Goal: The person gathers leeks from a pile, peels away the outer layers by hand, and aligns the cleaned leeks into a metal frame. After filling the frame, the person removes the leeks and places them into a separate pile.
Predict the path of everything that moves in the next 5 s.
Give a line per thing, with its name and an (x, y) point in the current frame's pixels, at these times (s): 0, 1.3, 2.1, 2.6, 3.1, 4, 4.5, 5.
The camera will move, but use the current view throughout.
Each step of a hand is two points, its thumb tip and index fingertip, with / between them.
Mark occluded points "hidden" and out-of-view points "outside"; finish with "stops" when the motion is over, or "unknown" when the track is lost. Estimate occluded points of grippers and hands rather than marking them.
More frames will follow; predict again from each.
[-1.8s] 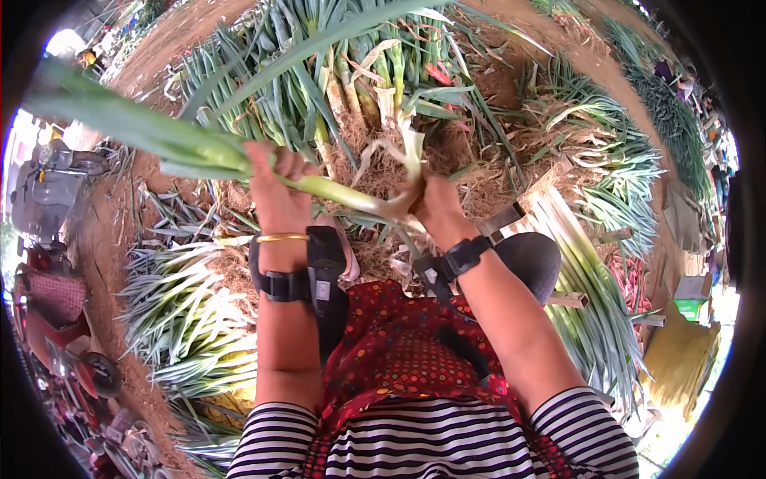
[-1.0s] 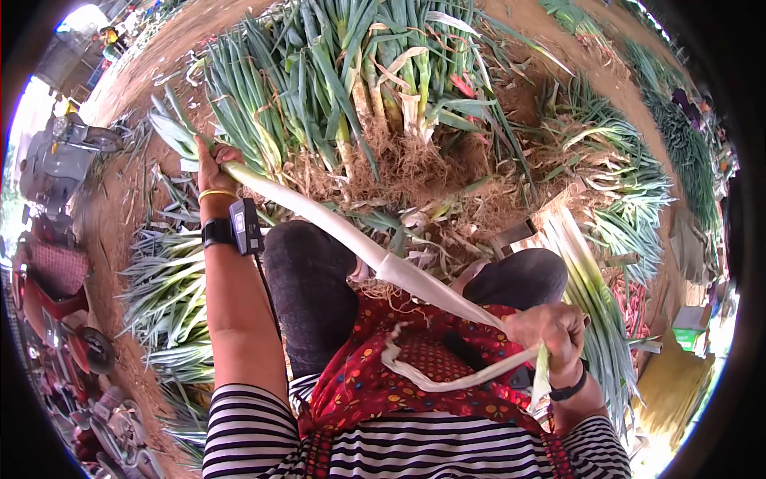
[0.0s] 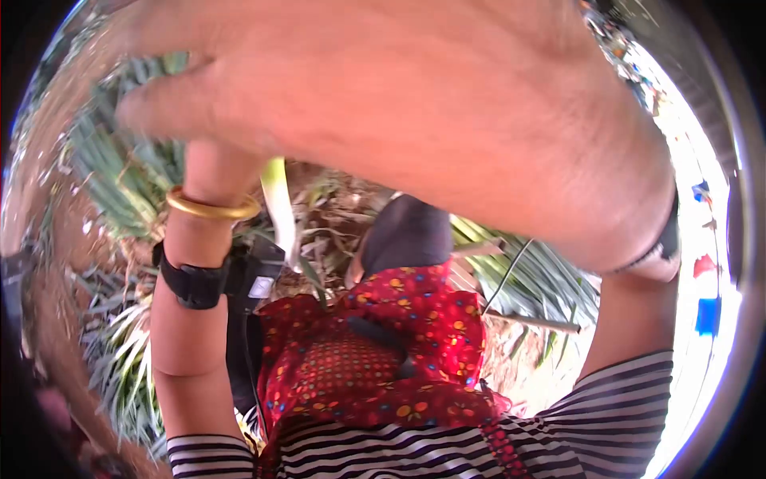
leek: (273, 174) (494, 201) (492, 193) hidden hidden hidden hidden hidden
leek: hidden hidden hidden hidden (149, 222) (85, 171) (108, 195) (122, 234)
yellowish leek leaf: hidden hidden hidden hidden hidden hidden (144, 207) (238, 189)
left hand: (303, 76)/(294, 73) (427, 207)/(432, 193) (289, 149)/(283, 140) (155, 238)/(156, 240) (180, 231)/(179, 235) (108, 186)/(124, 173) (90, 179)/(115, 170) (53, 216)/(74, 214)
right hand: (367, 84)/(286, 43) (519, 214)/(519, 203) (540, 174)/(536, 169) (469, 193)/(463, 184) (390, 172)/(387, 168) (178, 246)/(177, 197) (198, 214)/(204, 197) (302, 270)/(295, 260)

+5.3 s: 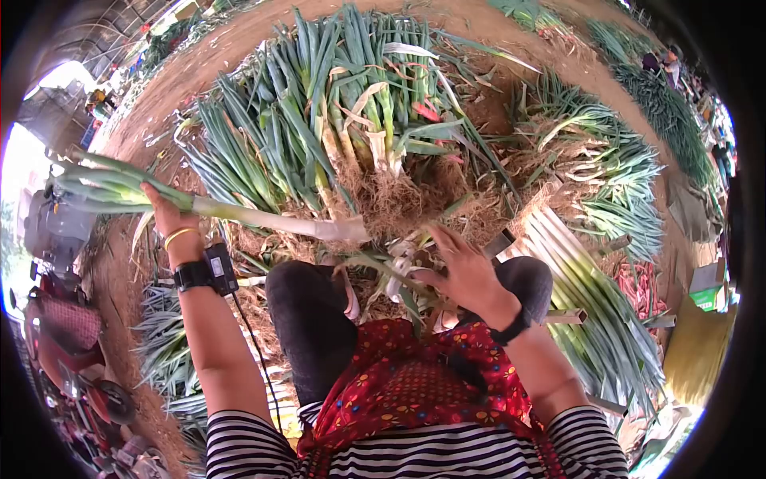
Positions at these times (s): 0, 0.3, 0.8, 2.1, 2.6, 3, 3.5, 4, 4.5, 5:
leek: (209, 207) (227, 212) (255, 221) (281, 221) (232, 223) (195, 225) (237, 214) (344, 213) (614, 224) (608, 263)
long yellow-green leek leaf: hidden hidden hidden (341, 149) (367, 198) (410, 245) hidden hidden hidden hidden
left hand: (141, 182)/(165, 184) (161, 172)/(185, 175) (193, 202)/(213, 199) (252, 188)/(273, 175) (160, 198)/(179, 185) (137, 211)/(154, 203) (209, 187)/(212, 189) (358, 163)/(325, 123) (539, 226)/(545, 165) (416, 214)/(426, 184)
right hand: (422, 273)/(432, 223) (373, 271)/(356, 249) (438, 299)/(443, 294) (366, 189)/(350, 196) (445, 275)/(447, 298) (479, 288)/(482, 291) (351, 233)/(355, 209) (427, 203)/(410, 174) (653, 245)/(643, 224) (629, 294)/(631, 280)

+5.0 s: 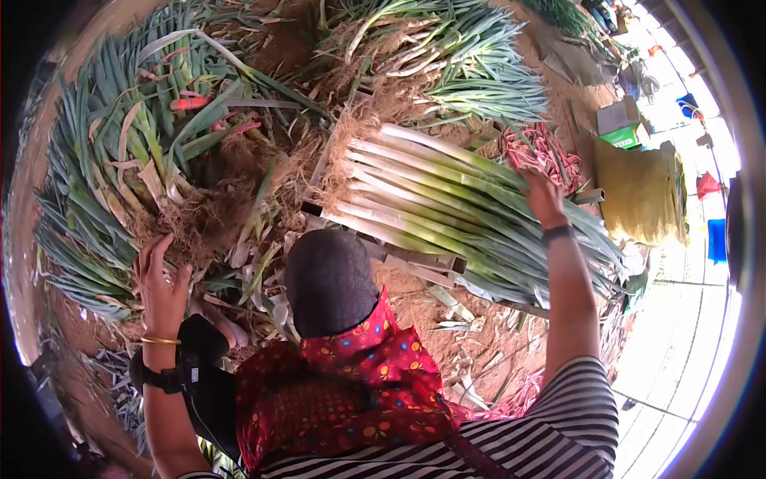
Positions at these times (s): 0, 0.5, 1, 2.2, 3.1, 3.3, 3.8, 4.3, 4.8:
leek: (479, 165) (460, 164) (450, 159) (464, 168) (464, 168) (464, 168) hidden hidden hidden
left hand: (180, 269)/(167, 234) (350, 177)/(356, 151) (365, 178)/(367, 159) (381, 179)/(387, 148) (390, 178)/(374, 150) (389, 175)/(375, 148) (222, 169)/(220, 157) (162, 306)/(164, 309) (157, 298)/(157, 296)
right hand: (525, 186)/(522, 168) (483, 185)/(483, 170) (468, 179)/(474, 163) (493, 198)/(498, 188) (485, 203)/(490, 198) (484, 201)/(489, 195) (490, 190)/(492, 174) (452, 211)/(450, 198) (255, 213)/(261, 195)

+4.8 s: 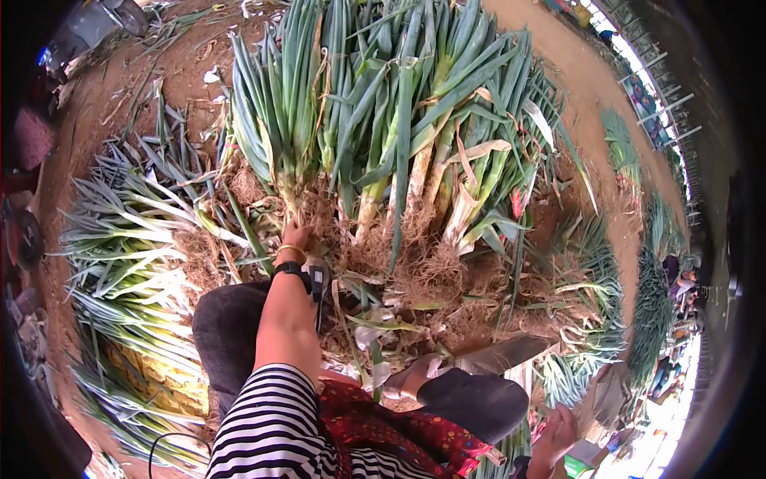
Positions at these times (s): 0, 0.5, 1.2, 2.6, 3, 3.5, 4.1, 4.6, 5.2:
leek: (287, 180) (298, 196) (433, 355) (335, 328) (375, 344) (284, 209) (277, 213) (224, 145) (459, 332)
green leek leaf: hidden hidden hidden hidden hidden (391, 448) outside hidden hidden
left hand: (314, 225)/(310, 219) (424, 346)/(426, 312) (430, 356)/(450, 304) (386, 404)/(409, 348) (399, 407)/(455, 369) (256, 191)/(306, 224) (209, 131)/(249, 153) (109, 130)/(169, 109) (516, 408)/(533, 349)
right hand: (558, 414)/(560, 406) (438, 343)/(456, 307) (458, 407)/(505, 386) (421, 402)/(449, 360) (455, 392)/(441, 378) (432, 456)/(428, 451) outside (463, 386)/(482, 363) (520, 421)/(534, 379)

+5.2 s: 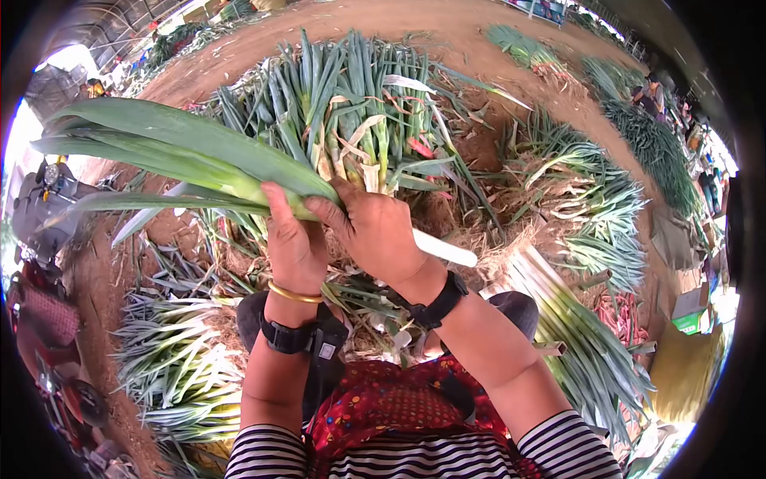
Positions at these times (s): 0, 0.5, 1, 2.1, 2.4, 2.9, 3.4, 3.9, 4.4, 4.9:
leek: (287, 201) (244, 227) (212, 232) (264, 257) (232, 251) (199, 254) (245, 243) (277, 266) (301, 249) (341, 217)
white leek sheath: hidden hidden hidden (399, 228) (440, 258) (483, 273) hidden hidden hidden hidden
left hand: (260, 183)/(295, 171) (173, 208)/(207, 191) (219, 216)/(195, 186) (243, 238)/(270, 234) (158, 244)/(191, 239) (128, 249)/(160, 230) (206, 224)/(234, 219) (218, 239)/(248, 241) (253, 228)/(285, 227) (336, 174)/(336, 204)
right hand: (316, 207)/(335, 191) (431, 198)/(417, 218) (329, 254)/(329, 219) (400, 224)/(394, 228) (439, 235)/(438, 247) (530, 239)/(526, 235) (314, 276)/(319, 252) (353, 278)/(352, 287) (391, 315)/(382, 301) (418, 282)/(410, 275)

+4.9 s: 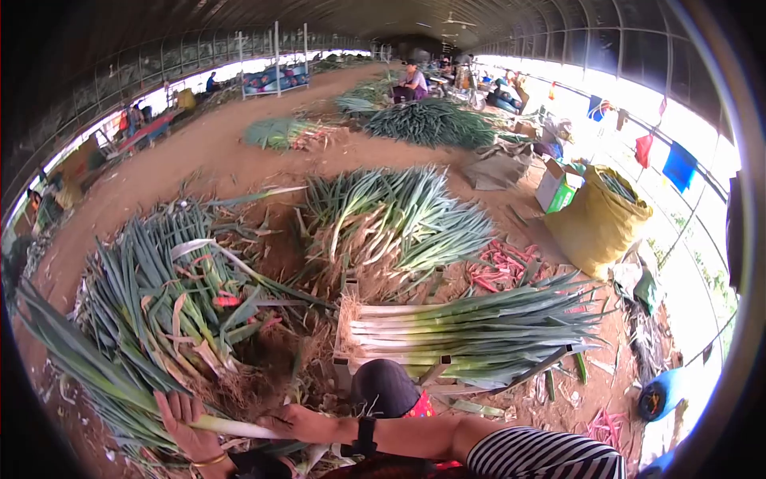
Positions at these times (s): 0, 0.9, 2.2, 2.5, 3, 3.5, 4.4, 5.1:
leek: (180, 418) (158, 425) (480, 264) (480, 265) (445, 305) (441, 307) (437, 312) hidden
left hand: (155, 392)/(170, 412) (124, 408)/(135, 414) (429, 302)/(428, 288) (425, 327)/(425, 309) (425, 338)/(428, 315) (424, 340)/(426, 317) (416, 339)/(413, 321) (176, 371)/(179, 369)
right hand: (263, 425)/(259, 422) (283, 377)/(280, 383) (532, 264)/(520, 246) (531, 271)/(521, 261) (471, 303)/(466, 292) (480, 298)/(469, 291) (463, 313)/(459, 304) (290, 375)/(268, 364)

